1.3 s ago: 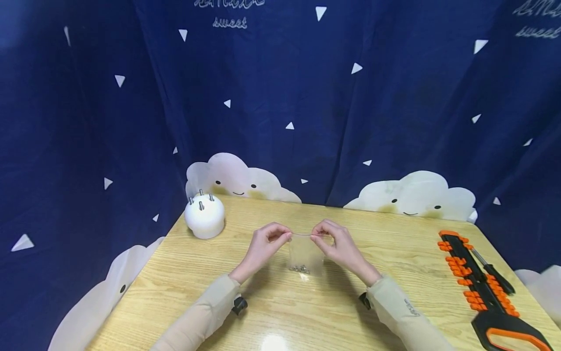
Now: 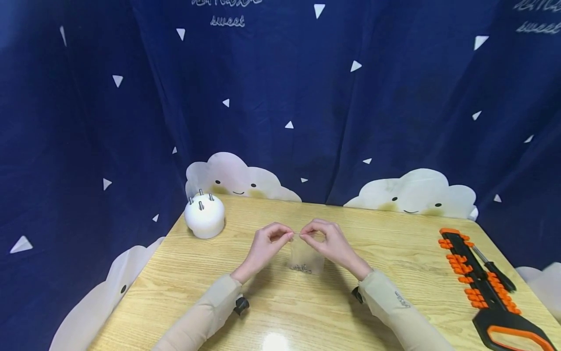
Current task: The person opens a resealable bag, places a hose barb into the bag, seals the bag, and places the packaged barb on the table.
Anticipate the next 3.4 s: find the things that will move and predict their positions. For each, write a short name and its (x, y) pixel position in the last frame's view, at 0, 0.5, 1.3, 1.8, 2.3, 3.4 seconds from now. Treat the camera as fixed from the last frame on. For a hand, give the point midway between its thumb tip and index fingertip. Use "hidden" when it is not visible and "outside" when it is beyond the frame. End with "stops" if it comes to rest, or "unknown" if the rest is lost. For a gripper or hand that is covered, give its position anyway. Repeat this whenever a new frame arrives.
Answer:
left hand: (295, 234) (295, 233) (295, 234) (295, 234) (294, 234) (289, 224)
right hand: (303, 236) (309, 235) (323, 237) (327, 239) (329, 239) (317, 228)

